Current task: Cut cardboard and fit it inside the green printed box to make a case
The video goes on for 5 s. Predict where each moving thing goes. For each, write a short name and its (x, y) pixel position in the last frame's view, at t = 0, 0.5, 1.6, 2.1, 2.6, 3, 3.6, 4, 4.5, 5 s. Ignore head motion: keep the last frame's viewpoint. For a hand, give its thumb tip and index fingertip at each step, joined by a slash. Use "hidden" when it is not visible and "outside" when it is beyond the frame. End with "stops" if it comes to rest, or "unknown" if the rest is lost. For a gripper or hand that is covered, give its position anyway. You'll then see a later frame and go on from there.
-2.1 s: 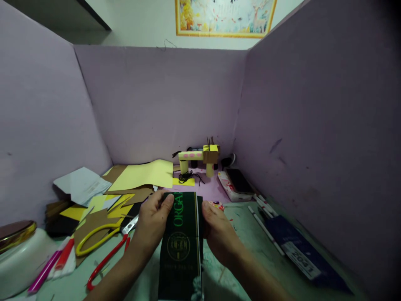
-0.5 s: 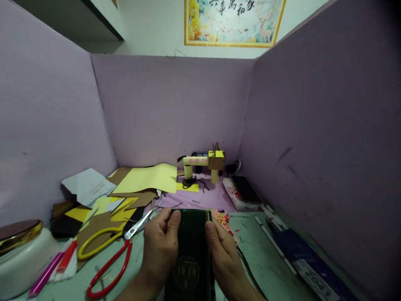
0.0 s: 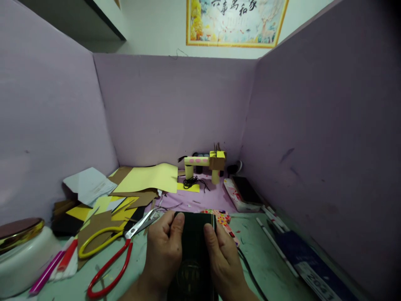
green printed box with brown cardboard layers: (192, 277) (195, 281) (186, 244) (193, 228) (186, 220) (191, 229) (226, 244) (223, 260) (222, 256) (225, 261)
scissors with red and yellow handles: (117, 241) (117, 241) (117, 241) (117, 241) (117, 241) (117, 241) (117, 241) (117, 241) (114, 251) (108, 273)
left hand: (182, 214)/(179, 236) (186, 216)/(187, 231) (194, 225)/(189, 225) (196, 228)/(195, 231) unknown
right hand: (205, 223)/(198, 238) (204, 225)/(197, 237) (187, 244)/(190, 249) (193, 236)/(194, 235) (202, 217)/(200, 234) (196, 255)/(178, 263) (223, 217)/(220, 223) (211, 227)/(215, 232) (207, 223)/(211, 228) (212, 226)/(215, 231)

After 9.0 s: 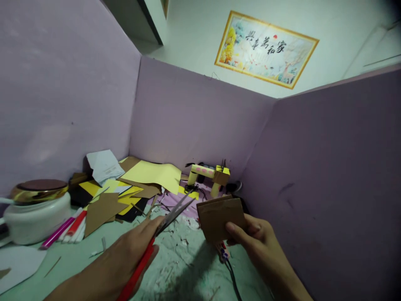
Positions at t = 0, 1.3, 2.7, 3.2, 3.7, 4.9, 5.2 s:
green printed box with brown cardboard layers: (221, 222) (212, 238) (207, 237) (202, 239) (203, 238) (200, 225) (197, 229)
scissors with red and yellow handles: (150, 241) hidden (156, 253) hidden hidden (127, 229) (122, 232)
right hand: (225, 223)/(222, 228) (219, 241)/(216, 249) (212, 240)/(220, 260) (207, 242)/(209, 257) (208, 242)/(209, 256) (204, 241)/(197, 241) (199, 256)/(190, 250)

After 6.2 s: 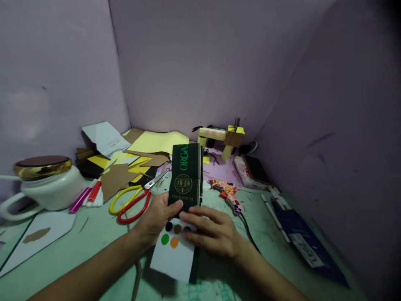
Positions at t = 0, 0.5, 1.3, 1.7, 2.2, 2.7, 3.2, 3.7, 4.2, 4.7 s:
green printed box with brown cardboard layers: (182, 203) (189, 213) (203, 219) (203, 218) (199, 219) (192, 212) (195, 213) (211, 229) (208, 220) (208, 195)
left hand: (190, 204)/(189, 200) (197, 216)/(192, 213) (199, 231)/(199, 232) (199, 231)/(199, 232) (207, 240)/(201, 230) (199, 228)/(199, 216) (202, 229)/(203, 212) (181, 188)/(183, 177) (188, 219)/(180, 223) (191, 208)/(189, 205)
right hand: (195, 236)/(184, 234) (207, 192)/(196, 190) (214, 191)/(207, 190) (214, 192)/(205, 190) (210, 185)/(208, 194) (202, 194)/(202, 201) (204, 195)/(202, 198) (203, 208)/(211, 212) (201, 213)/(200, 206) (213, 207)/(206, 216)

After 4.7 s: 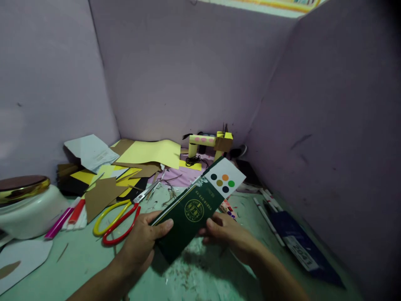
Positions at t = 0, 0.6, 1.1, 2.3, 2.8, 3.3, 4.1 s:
green printed box with brown cardboard layers: (199, 206) (206, 203) (217, 199) (182, 224) (182, 223) (178, 228) (183, 223)
left hand: (181, 222)/(181, 218) (189, 224)/(189, 225) (134, 210)/(134, 209) (189, 188)/(191, 188) (187, 188)/(188, 195) (180, 176)/(178, 181) (180, 178)/(180, 180)
right hand: (204, 219)/(200, 228) (200, 204)/(197, 202) (215, 198)/(218, 195) unknown

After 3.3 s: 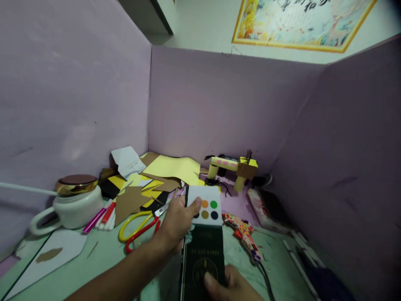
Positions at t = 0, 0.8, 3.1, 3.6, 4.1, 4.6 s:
green printed box with brown cardboard layers: (204, 251) (204, 247) (218, 239) (195, 241) (195, 233) (196, 248)
left hand: (209, 196)/(204, 200) (203, 197)/(203, 199) (221, 212)/(216, 223) (190, 190)/(191, 191) unknown

